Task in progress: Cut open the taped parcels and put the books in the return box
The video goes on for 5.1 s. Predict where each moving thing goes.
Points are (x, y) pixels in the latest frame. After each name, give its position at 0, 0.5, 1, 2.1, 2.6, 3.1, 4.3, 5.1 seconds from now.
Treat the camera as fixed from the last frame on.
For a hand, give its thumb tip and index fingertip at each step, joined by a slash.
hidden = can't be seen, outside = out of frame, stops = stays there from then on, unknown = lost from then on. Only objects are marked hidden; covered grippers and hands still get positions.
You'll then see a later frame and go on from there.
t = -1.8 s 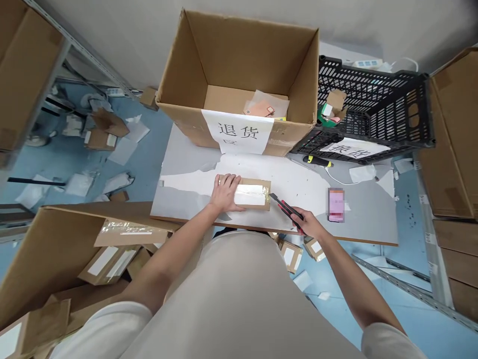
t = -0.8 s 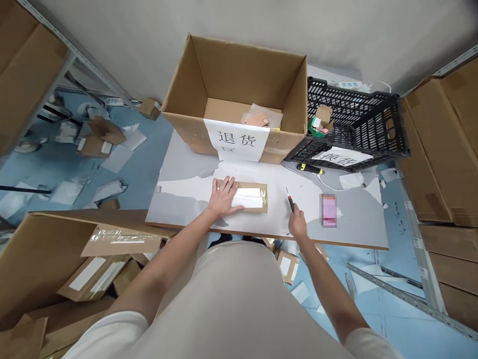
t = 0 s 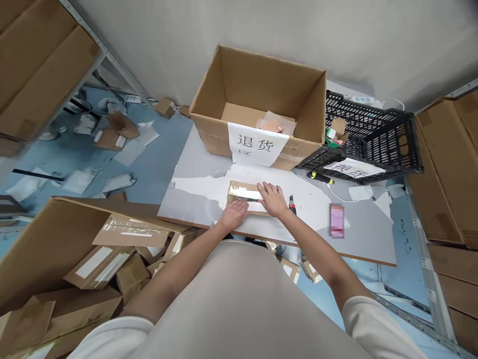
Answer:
small taped cardboard parcel: (250, 198) (252, 193) (255, 199) (258, 203) (258, 202) (265, 202) (244, 193) (238, 198)
peach book with colorful cover: hidden hidden hidden (257, 198) (257, 198) (250, 197) (275, 182) (247, 198)
white translucent wrapping sleeve: hidden hidden hidden (257, 198) (257, 198) (252, 197) (280, 197) (245, 223)
left hand: (248, 213)/(250, 207) (247, 214)/(249, 200) (233, 213)/(238, 178) (243, 212)/(236, 200) (243, 217)/(240, 179) (243, 217)/(239, 180) (245, 197)/(240, 176) (235, 209)/(240, 193)
right hand: (261, 200)/(258, 186) (269, 177)/(274, 170) (260, 213)/(257, 196) (277, 210)/(278, 211) (275, 200)/(268, 193) (262, 210)/(261, 192) (281, 199)/(282, 188) (262, 193)/(259, 187)

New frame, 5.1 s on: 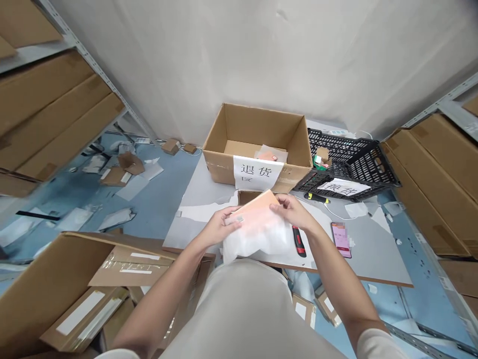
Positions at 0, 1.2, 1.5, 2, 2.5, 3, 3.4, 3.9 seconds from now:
peach book with colorful cover: (255, 214) (279, 214) (275, 221) (269, 211) (277, 220) (272, 212) (277, 218) (271, 213)
white translucent wrapping sleeve: (256, 234) (206, 217) (212, 218) stops
left hand: (246, 224)/(248, 212) (243, 237)/(232, 213) (256, 237)/(261, 233) (252, 228)/(252, 225) (260, 233)/(263, 236) (257, 232)/(258, 227) (261, 234)/(266, 235) (253, 229)/(255, 230)
right hand: (267, 208)/(264, 204) (294, 202)/(287, 199) (291, 202)/(281, 200) (284, 200)/(282, 204) (288, 201)/(277, 192) (286, 198)/(284, 195) (292, 201)/(280, 189) (285, 191)/(279, 191)

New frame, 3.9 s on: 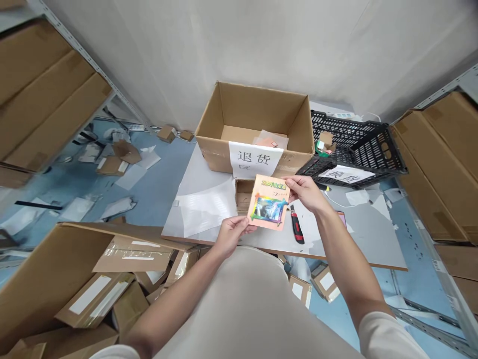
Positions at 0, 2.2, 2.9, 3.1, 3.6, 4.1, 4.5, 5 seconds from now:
small taped cardboard parcel: (244, 193) (375, 289) hidden hidden hidden hidden hidden hidden
white translucent wrapping sleeve: (207, 207) (320, 259) (331, 305) hidden hidden hidden hidden hidden
large parcel with two white strips: (135, 255) (135, 255) (135, 255) (135, 255) (135, 255) (135, 251) (142, 252) (84, 296)
left hand: (249, 219)/(252, 220) (330, 297)/(334, 268) (343, 269)/(336, 250) (301, 237)/(297, 224) (157, 270)/(155, 266) (119, 260)/(104, 255) (112, 260)/(102, 263) (19, 341)/(13, 356)
right hand: (284, 179)/(277, 179) (370, 331)/(386, 334) (377, 314)/(386, 314) (336, 251)/(343, 244) (181, 245)/(174, 243) (156, 259)/(156, 256) (160, 257)/(165, 254) (110, 285)/(124, 261)

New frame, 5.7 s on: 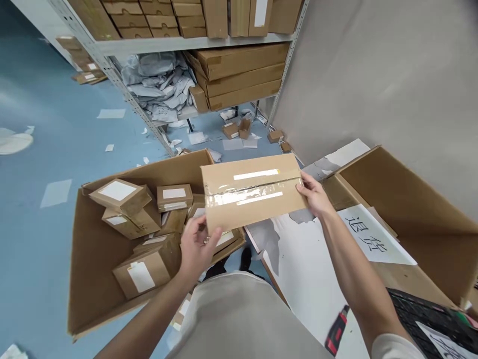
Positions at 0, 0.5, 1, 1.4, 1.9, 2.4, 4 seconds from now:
large parcel with two white strips: (254, 191) (277, 203) (278, 204) (273, 210) stops
medium taped parcel with side label: (148, 267) (148, 267) (148, 267) (148, 267) (152, 269) (152, 268) (298, 236)
left hand: (218, 228)/(212, 217) (267, 233)/(259, 229) (258, 221)/(251, 219) (229, 241)/(226, 236) (122, 263)/(111, 268) (139, 254)/(125, 263) (293, 261)/(283, 248)
right hand: (296, 185)/(295, 169) (305, 190)/(301, 181) (304, 193)/(303, 181) (243, 191)/(240, 178) unknown

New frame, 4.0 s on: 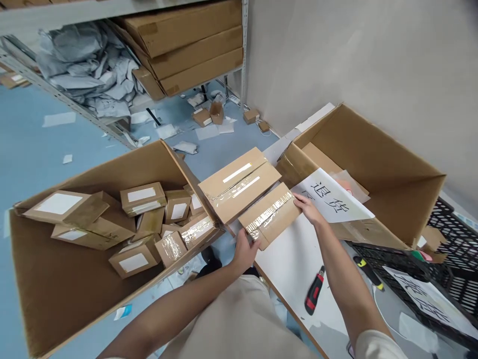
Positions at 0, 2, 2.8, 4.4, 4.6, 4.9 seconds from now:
small taped parcel with white labels: (197, 230) (181, 235) (160, 236) (296, 257) stops
left hand: (261, 241)/(252, 229) (155, 248)/(155, 234) (121, 236)/(129, 225) (289, 260)/(284, 237) (283, 268)/(281, 243) (285, 252)/(284, 245)
right hand: (293, 200)/(288, 194) (165, 247)/(167, 258) (169, 238)/(180, 221) (324, 308)/(327, 293) (310, 304)/(319, 290) (320, 300)/(319, 288)

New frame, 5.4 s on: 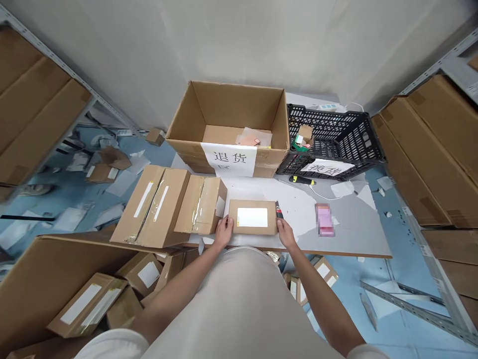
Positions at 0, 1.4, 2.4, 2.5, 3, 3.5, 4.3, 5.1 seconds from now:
red and black utility knife: (279, 211) (279, 211) (279, 211) (279, 211) (279, 211) (279, 208) (281, 202) (252, 210)
left hand: (230, 221)/(230, 217) (237, 229)/(234, 215) (226, 225)/(229, 218) (227, 233)/(227, 221) (232, 226)/(231, 221) (237, 217)/(231, 215) (246, 229)/(252, 221) (246, 231)/(252, 223)
right hand: (279, 222)/(275, 220) (279, 230)/(278, 218) (282, 224)/(278, 219) (278, 234)/(278, 222) (275, 227)/(273, 222) (276, 214)/(273, 217) (284, 213)/(280, 198) (261, 214)/(247, 209)

